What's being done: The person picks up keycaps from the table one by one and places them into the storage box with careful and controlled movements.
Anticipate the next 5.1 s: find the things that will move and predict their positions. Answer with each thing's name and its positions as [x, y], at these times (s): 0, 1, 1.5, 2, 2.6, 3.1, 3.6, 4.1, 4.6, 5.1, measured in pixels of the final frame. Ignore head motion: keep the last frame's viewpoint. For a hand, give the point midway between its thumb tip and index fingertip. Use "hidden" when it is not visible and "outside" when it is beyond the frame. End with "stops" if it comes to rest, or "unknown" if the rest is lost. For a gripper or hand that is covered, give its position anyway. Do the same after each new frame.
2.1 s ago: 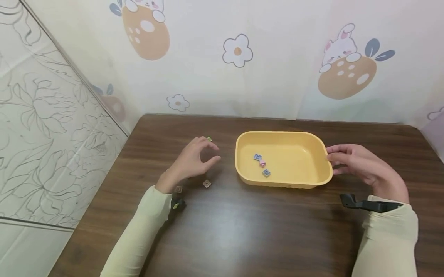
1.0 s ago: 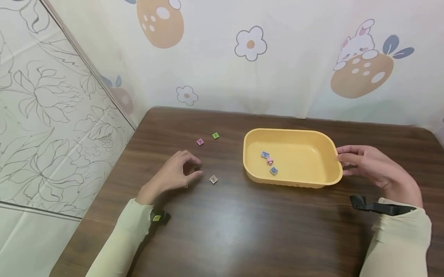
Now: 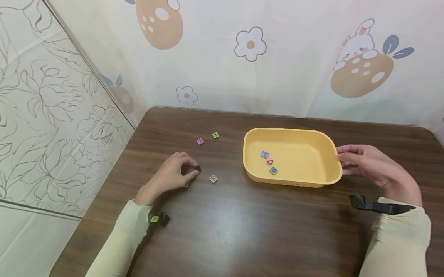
dark brown keycap: [198, 168] [204, 161] [211, 154] [217, 153] [223, 148] [234, 144] [245, 144] [260, 147] [275, 148] [282, 146]
left hand: [203, 171] [210, 165] [218, 158] [224, 157] [230, 151] [240, 148] [252, 147] [268, 151] [283, 151] [290, 150]

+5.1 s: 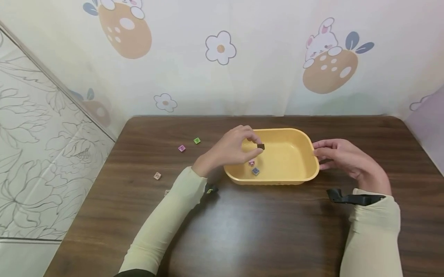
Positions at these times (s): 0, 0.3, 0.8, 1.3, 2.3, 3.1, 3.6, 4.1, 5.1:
dark brown keycap: [261, 146] [261, 147] [263, 148] [254, 160] stops
left hand: [268, 149] [268, 149] [270, 150] [265, 149] [227, 154] [213, 171] [208, 181] [204, 187] [203, 187]

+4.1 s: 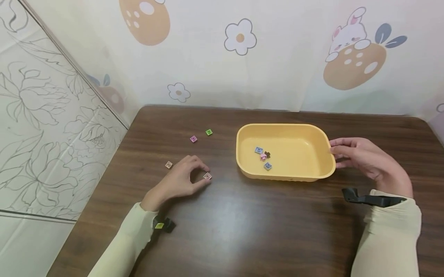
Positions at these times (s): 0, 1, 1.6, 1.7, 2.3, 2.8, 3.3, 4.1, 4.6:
beige keycap: [207, 176] [207, 175] [206, 175] [206, 175] [207, 173] [210, 167] [214, 158] [231, 147] [243, 144]
left hand: [216, 178] [214, 179] [214, 177] [214, 177] [215, 176] [217, 171] [222, 162] [240, 150] [252, 146]

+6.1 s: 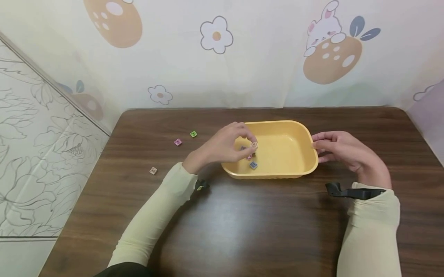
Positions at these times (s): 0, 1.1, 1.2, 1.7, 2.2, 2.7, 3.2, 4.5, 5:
beige keycap: [254, 145] [278, 139] stops
beige keycap: [163, 189] [163, 189] [163, 189] [163, 189] [163, 189] [163, 189] [164, 192] [168, 186] [178, 172]
left hand: [262, 149] [238, 146] [233, 146] [201, 152] [182, 172] [176, 185] [173, 193] [177, 188] [187, 174]

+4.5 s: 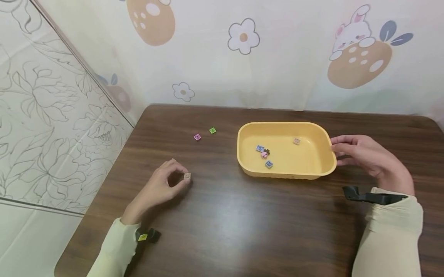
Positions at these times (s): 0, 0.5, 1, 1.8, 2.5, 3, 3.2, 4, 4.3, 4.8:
beige keycap: [187, 176] [198, 164] [212, 155] [218, 148] [224, 147] [232, 146] [233, 146] [238, 141] [244, 139] [253, 139]
left hand: [194, 180] [206, 167] [219, 158] [226, 151] [232, 150] [240, 149] [241, 149] [247, 144] [252, 142] [260, 142]

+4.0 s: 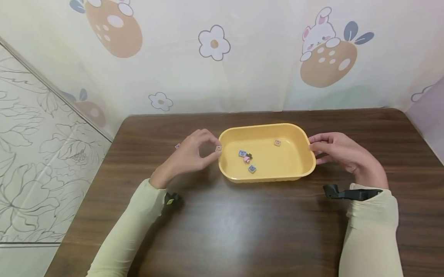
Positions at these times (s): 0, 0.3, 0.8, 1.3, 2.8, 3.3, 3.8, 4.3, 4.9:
beige keycap: [219, 148] [224, 147] [233, 146] [240, 144] [249, 154] stops
left hand: [227, 151] [232, 149] [240, 148] [249, 147] [254, 144] [242, 143] [212, 148] [183, 161] [167, 172]

